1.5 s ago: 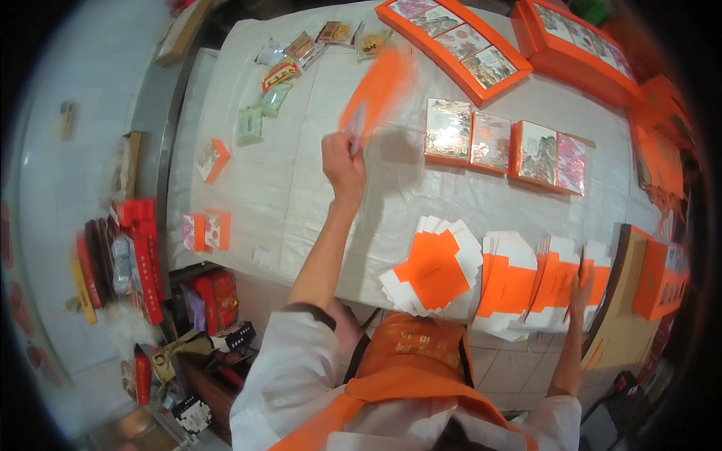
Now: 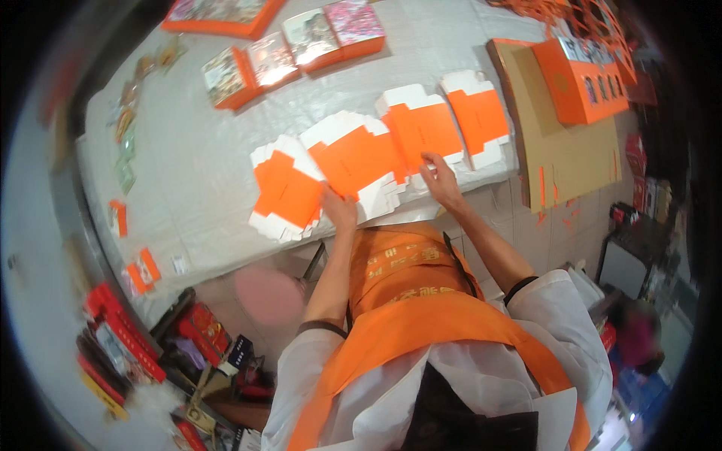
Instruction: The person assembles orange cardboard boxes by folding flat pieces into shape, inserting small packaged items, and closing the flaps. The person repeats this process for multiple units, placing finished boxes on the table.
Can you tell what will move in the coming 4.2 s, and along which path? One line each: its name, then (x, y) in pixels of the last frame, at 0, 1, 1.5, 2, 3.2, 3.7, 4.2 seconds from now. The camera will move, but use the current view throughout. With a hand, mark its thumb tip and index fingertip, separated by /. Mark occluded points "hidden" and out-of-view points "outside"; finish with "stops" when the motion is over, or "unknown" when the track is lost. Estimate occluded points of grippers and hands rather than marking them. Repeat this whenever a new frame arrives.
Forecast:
orange folding box with sun print: (478, 116) (479, 112) (486, 114) (534, 173) (433, 324) (456, 371) (476, 371)
left hand: (345, 189)/(329, 176) (460, 124)/(453, 114) (472, 120)/(466, 121) (483, 144)/(476, 134) (384, 245)/(374, 194) (420, 279)/(430, 234) (435, 279)/(440, 236)
right hand: (422, 167)/(427, 152) (479, 132)/(497, 114) (478, 132)/(493, 114) (518, 181)/(504, 163) (479, 294)/(490, 247) (466, 328)/(468, 324) (480, 305)/(504, 261)

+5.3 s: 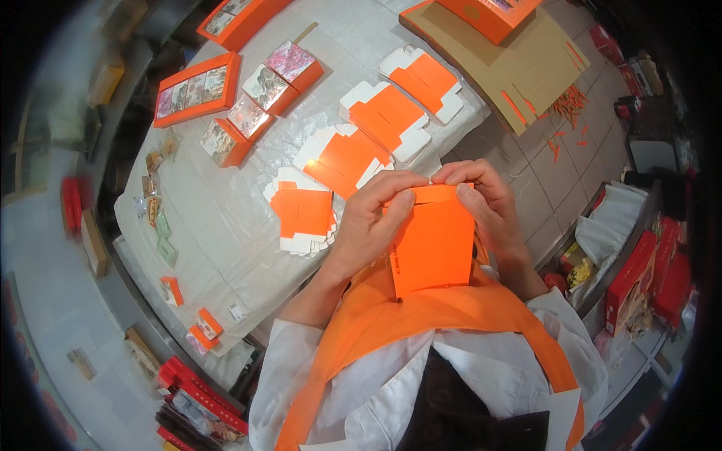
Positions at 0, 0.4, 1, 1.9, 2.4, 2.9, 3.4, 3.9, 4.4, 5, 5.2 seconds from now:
orange folding box with sun print: (432, 240) (430, 233) (422, 206) (240, 254) (224, 253) (226, 220) (274, 212) (380, 255) (371, 255) (361, 240) (360, 241)
green wrapped pastry packet: (169, 144) (169, 144) (169, 144) (169, 147) (168, 169) (188, 182) hidden hidden hidden hidden hidden
left hand: (407, 193)/(420, 180) (401, 191)/(412, 179) (394, 176)/(387, 174) (231, 272)/(238, 272) (217, 271)/(223, 273) (215, 246)/(214, 244) (264, 241)/(249, 234) (352, 247)/(326, 228) (330, 245)/(320, 239) (339, 236)/(321, 224) (336, 234)/(319, 221)
right hand: (462, 188)/(452, 184) (458, 172)/(445, 177) (446, 149)/(433, 158) (191, 140)/(170, 138) (179, 172)/(167, 159) (207, 182)/(200, 159) (301, 191)/(289, 186) (364, 214)/(340, 205) (371, 202)/(362, 195) (374, 188)/(347, 184) (374, 190)/(349, 182)

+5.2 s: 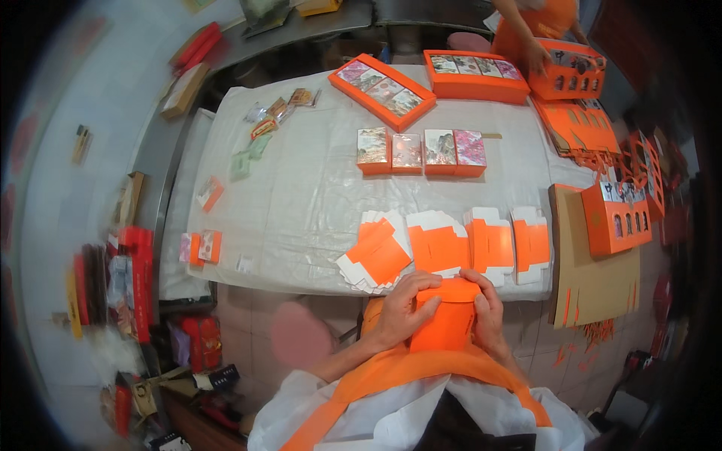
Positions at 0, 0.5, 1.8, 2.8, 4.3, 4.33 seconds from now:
orange folding box with sun print: (443, 317) (450, 314) (440, 319) (443, 308) (409, 149) (409, 149)
left hand: (437, 300)/(436, 283) (442, 285)/(444, 273) (428, 287)/(435, 276) (411, 280)/(425, 270) (355, 258)/(359, 258) (356, 259)/(359, 258)
right hand: (476, 294)/(466, 275) (484, 277)/(472, 274) (474, 281)/(458, 278) (479, 279)/(469, 278) (428, 173)/(425, 174) (430, 177)/(427, 178)

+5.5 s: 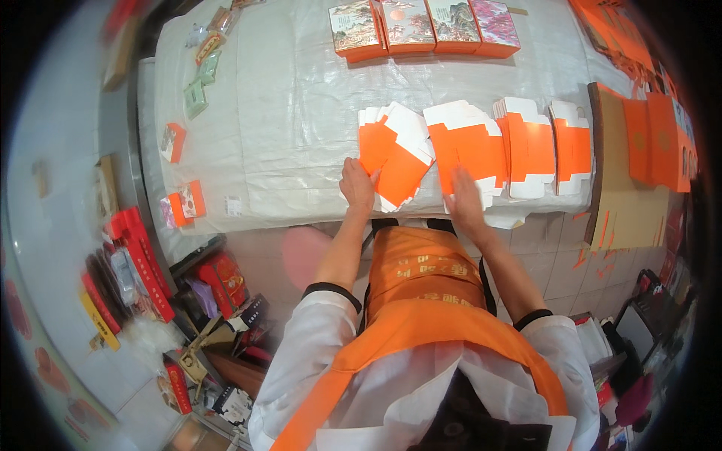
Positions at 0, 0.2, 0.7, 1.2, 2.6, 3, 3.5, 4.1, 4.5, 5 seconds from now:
orange folding box: (393, 163) (394, 164) (390, 160) (391, 162) (392, 285) (394, 299) (388, 286) (388, 284) (398, 279) (412, 279)
stack of flat orange box blanks: (393, 158) (392, 158) (385, 157) (377, 153) stops
left hand: (376, 173)/(359, 166) (376, 173)/(361, 167) (379, 179)/(361, 163) (383, 162)/(380, 169) (372, 282)/(338, 215) (371, 278)/(371, 258) (387, 268)/(366, 249) (378, 246)/(381, 234) (378, 248)/(374, 232) (386, 244)/(396, 237)
right hand: (442, 198)/(453, 172) (413, 187)/(426, 170) (406, 184)/(420, 154) (404, 184)/(417, 153) (463, 279)/(451, 249) (443, 271)/(436, 274) (414, 262)/(421, 238) (420, 243)/(406, 240) (437, 230)/(417, 230) (444, 225)/(426, 227)

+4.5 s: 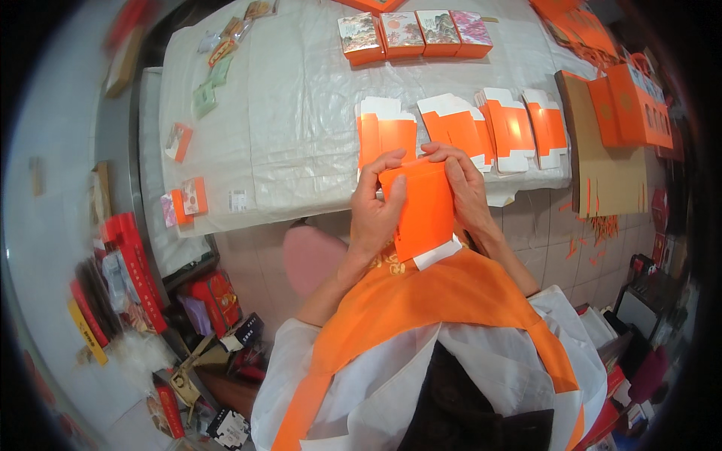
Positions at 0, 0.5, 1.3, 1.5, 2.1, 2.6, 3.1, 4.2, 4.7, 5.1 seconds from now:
orange folding box: (420, 210) (430, 212) (343, 174) (277, 178) (258, 205) (266, 169) (264, 151) (379, 220) (366, 217) (367, 218)
green wrapped pastry packet: (204, 99) (204, 99) (204, 99) (204, 99) (213, 113) (249, 108) (226, 113) hidden hidden hidden
left hand: (400, 180)/(397, 165) (407, 177)/(414, 172) (312, 165)/(298, 165) (248, 184)/(243, 188) (228, 213)/(234, 216) (239, 182)/(232, 185) (232, 173)/(230, 168) (329, 191)/(323, 185) (335, 197)/(325, 181) (329, 186)/(333, 176)
right hand: (448, 159)/(431, 162) (452, 159)/(437, 165) (329, 124)/(325, 124) (277, 104)/(271, 94) (230, 116)/(213, 107) (273, 120)/(249, 105) (267, 92)/(252, 81) (398, 150)/(392, 159) (373, 169)/(366, 158) (373, 158)/(365, 162)

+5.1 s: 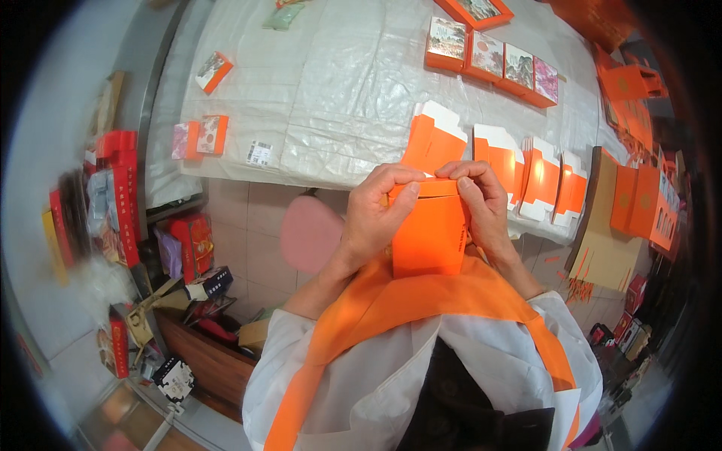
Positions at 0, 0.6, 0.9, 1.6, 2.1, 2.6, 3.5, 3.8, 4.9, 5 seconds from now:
orange folding box: (429, 229) (420, 217) (380, 113) (374, 102) stops
pair of pink floral boxes: (185, 141) (185, 141) (185, 141) (213, 138) (231, 93) (323, 78) (446, 97) (526, 128) (539, 111) (539, 111)
orange box with white sun-print face: (211, 134) (211, 134) (211, 134) (231, 124) (288, 77) (306, 73) (306, 73) (306, 73) (306, 84) (307, 85)
left hand: (412, 188)/(418, 179) (393, 185)/(394, 165) (272, 135)/(260, 127) (206, 144)/(211, 146) (226, 107)/(225, 98) (317, 75)/(349, 60) (443, 100)/(427, 81) (481, 125)/(469, 109) (299, 81)/(284, 76) (286, 77)/(276, 78)
right hand: (462, 179)/(453, 180) (440, 172)/(433, 162) (394, 86)/(389, 85) (234, 119)/(242, 110) (290, 77)/(302, 67) (350, 86)/(363, 62) (451, 123)/(454, 119) (536, 153)/(526, 142) (493, 131)/(487, 128) (430, 113)/(425, 111)

